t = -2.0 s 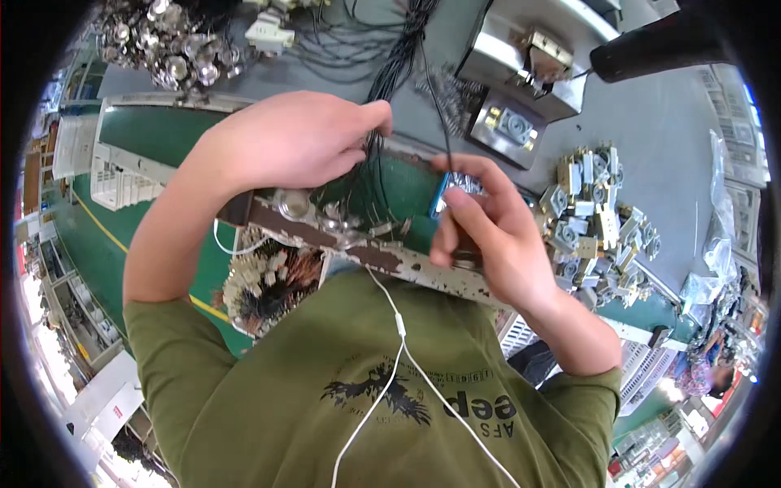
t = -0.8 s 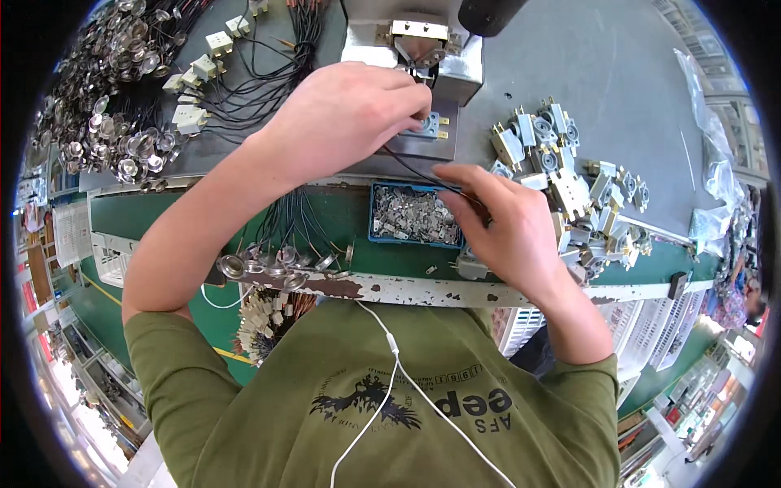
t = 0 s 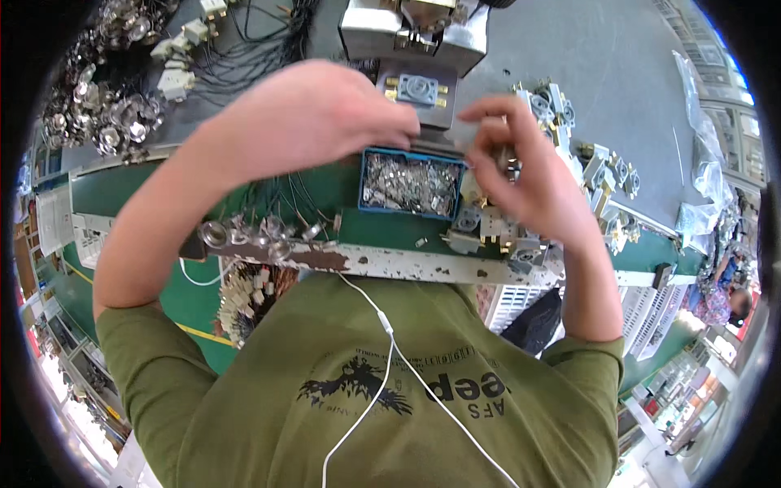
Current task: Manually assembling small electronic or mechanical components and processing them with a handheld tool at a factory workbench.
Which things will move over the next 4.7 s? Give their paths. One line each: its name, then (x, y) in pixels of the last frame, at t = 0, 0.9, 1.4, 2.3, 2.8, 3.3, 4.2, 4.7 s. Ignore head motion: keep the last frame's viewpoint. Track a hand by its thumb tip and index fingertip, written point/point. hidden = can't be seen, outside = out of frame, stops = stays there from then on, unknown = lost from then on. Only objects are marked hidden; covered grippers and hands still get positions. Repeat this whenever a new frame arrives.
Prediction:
black electric screwdriver: (500, 2) (500, 2) (500, 2) (500, 2) (500, 2) (500, 2) outside outside
metal disc with black capillary tube: (506, 163) (461, 104) (497, 81) (418, 139) (411, 171) (422, 91) (425, 95) (430, 94)
left hand: (390, 152)/(404, 133) (346, 103)/(356, 90) (367, 118)/(382, 105) (376, 139)/(347, 120) (385, 185)/(405, 152) (406, 107)/(417, 83) (408, 109)/(415, 85) (413, 108)/(417, 87)
right hand: (466, 165)/(463, 119) (470, 108)/(449, 79) (476, 114)/(459, 65) (430, 163)/(396, 115) (530, 133)/(535, 102) unknown

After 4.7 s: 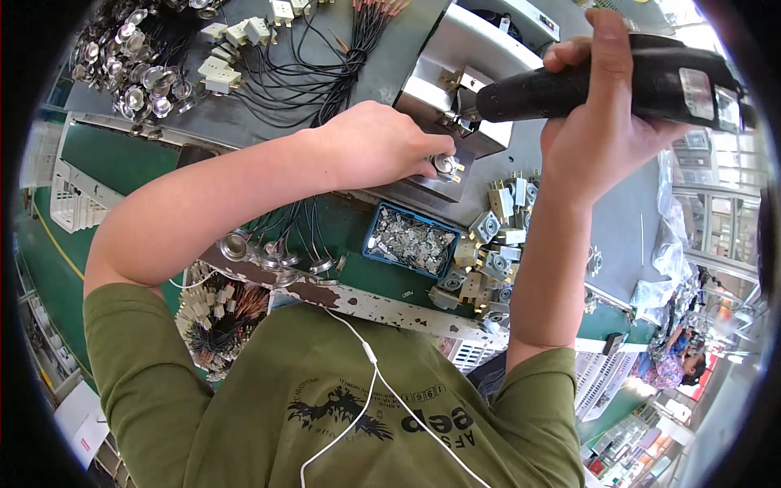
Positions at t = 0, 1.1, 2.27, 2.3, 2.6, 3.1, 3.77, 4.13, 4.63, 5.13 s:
black electric screwdriver: (616, 88) (611, 132) (602, 137) (600, 137) (591, 134) (594, 169) (637, 122) (626, 104) (603, 67) (615, 125)
left hand: (428, 174)/(434, 155) (428, 174)/(436, 151) (428, 175)/(440, 151) (430, 175)/(442, 150) (419, 176)/(434, 154) (438, 176)/(454, 162) (403, 251)/(411, 244) (401, 248)/(411, 244) (424, 219)/(431, 213) (420, 173)/(419, 161)
right hand: (603, 19)/(611, 29) (569, 92)/(590, 78) (569, 88)/(575, 86) (570, 93)/(573, 88) (550, 88)/(563, 82) (558, 83)/(574, 72) (633, 59)/(660, 80) (597, 41)/(641, 57) (626, 41)/(633, 29) (567, 59)/(605, 56)

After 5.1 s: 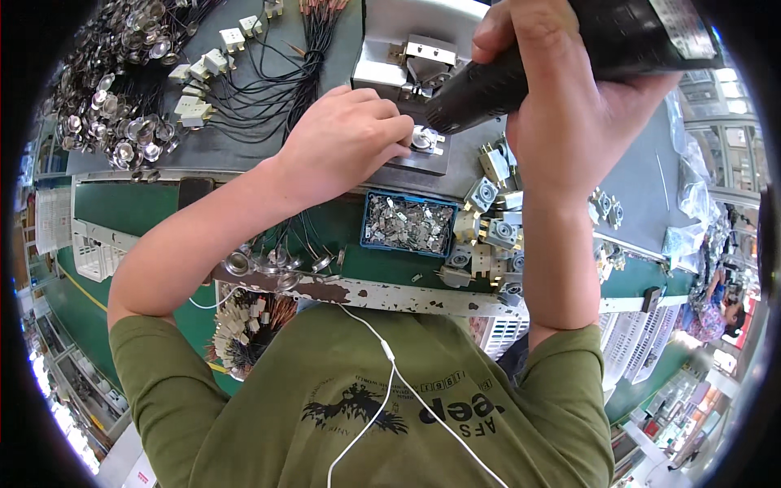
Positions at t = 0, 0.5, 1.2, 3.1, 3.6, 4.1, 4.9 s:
black electric screwdriver: (580, 46) (529, 49) (463, 43) (569, 9) stops
thermostat body with brass terminals: (425, 143) (425, 143) (425, 143) (324, 18) hidden hidden hidden
left hand: (400, 153)/(395, 141) (391, 150)/(391, 141) (395, 151)/(390, 125) (299, 61)/(314, 5) (109, 211)/(95, 189) (204, 91)/(206, 68) (326, 97)/(328, 83)
right hand: outside (429, 1)/outside (366, 5)/outside unknown

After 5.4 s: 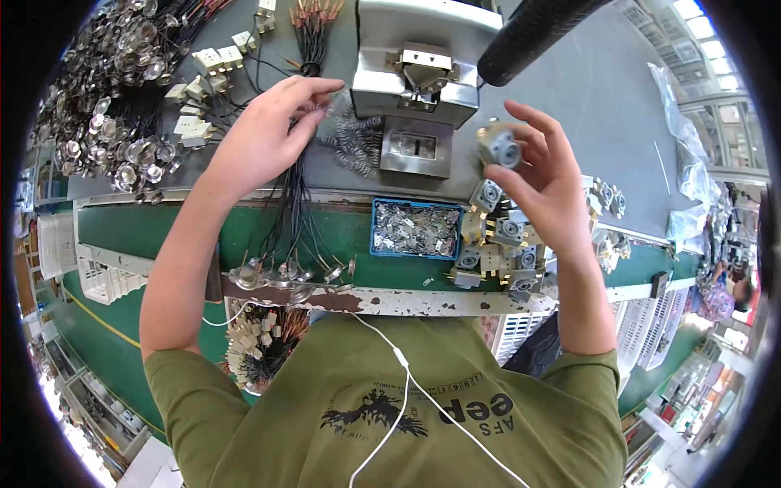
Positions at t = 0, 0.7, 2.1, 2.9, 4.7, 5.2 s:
thermostat body with brass terminals: (500, 146) (423, 140) hidden hidden hidden (423, 143)
small coil spring: (334, 102) hidden (347, 118) (343, 123) (340, 111) (358, 120)
left hand: (319, 110)/(334, 89) (328, 128)/(332, 112) (338, 130)/(343, 110) (339, 134)/(340, 113) (325, 119)/(338, 93) (286, 95)/(296, 69)
right hand: (489, 175)/(503, 108) (431, 159)/(427, 130) (372, 126)/(377, 119) (380, 126)/(386, 119) (356, 119)/(354, 106) (315, 228)/(298, 213)

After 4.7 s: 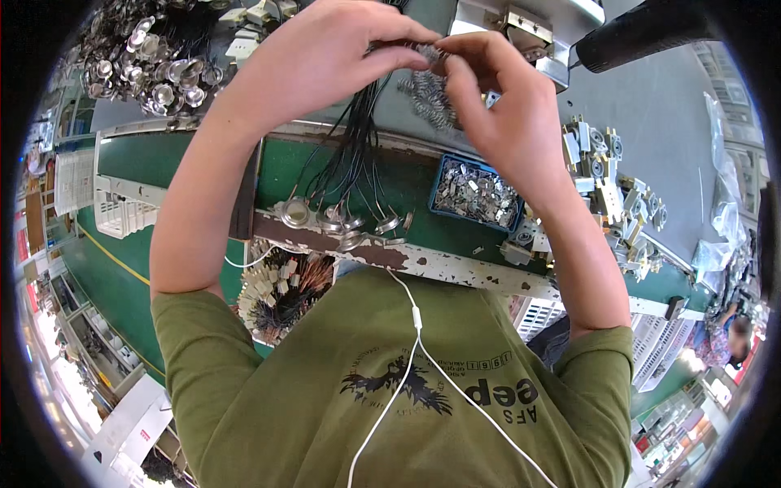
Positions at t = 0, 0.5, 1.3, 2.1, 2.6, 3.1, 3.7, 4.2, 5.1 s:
metal disc with black capillary tube: hidden hidden (547, 204) (519, 208) (531, 175) (539, 144) (506, 131) (507, 131) (500, 141)
small coil spring: (431, 54) (448, 66) (476, 88) hidden hidden hidden hidden hidden hidden
left hand: (413, 57)/(428, 36) (376, 24)/(389, 2) (471, 94)/(476, 75) (492, 110)/(494, 101) (446, 162)/(461, 151) (450, 131)/(478, 123) (451, 106)/(458, 92) (454, 117)/(451, 100) (442, 127)/(457, 117)
right hand: (449, 64)/(445, 52) (376, 171)/(360, 152) (513, 198)/(518, 184) (485, 204)/(489, 192) (501, 177)/(504, 160) (521, 159)/(520, 124) (524, 126)/(481, 100) (521, 126)/(483, 104) (509, 137)/(488, 125)

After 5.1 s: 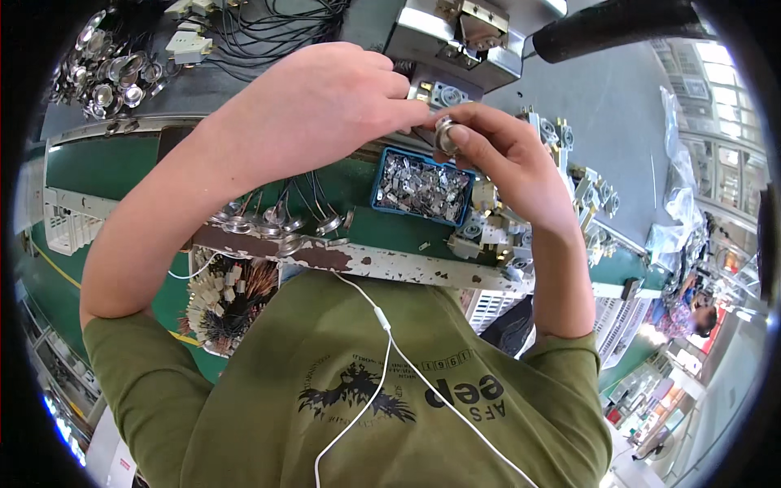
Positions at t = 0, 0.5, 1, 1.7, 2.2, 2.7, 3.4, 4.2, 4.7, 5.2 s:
black electric screwdriver: (616, 22) (616, 22) (616, 22) (616, 22) (650, 82) (649, 42) (635, 15) (634, 65) (615, 60) (583, 66)
metal disc with black capillary tube: (445, 137) (440, 142) (431, 151) (445, 101) stops
left hand: (384, 122)/(400, 112) (395, 147)/(383, 125) (390, 152)/(386, 134) (424, 110)/(442, 92) (425, 110)/(441, 88) (426, 112)/(445, 94) (424, 111)/(447, 97) (427, 112)/(442, 91) (425, 111)/(441, 92) (422, 109)/(436, 91)
right hand: (455, 132)/(433, 121) (442, 151)/(431, 117) (446, 159)/(438, 132) (710, 112)/(731, 101) outside unknown

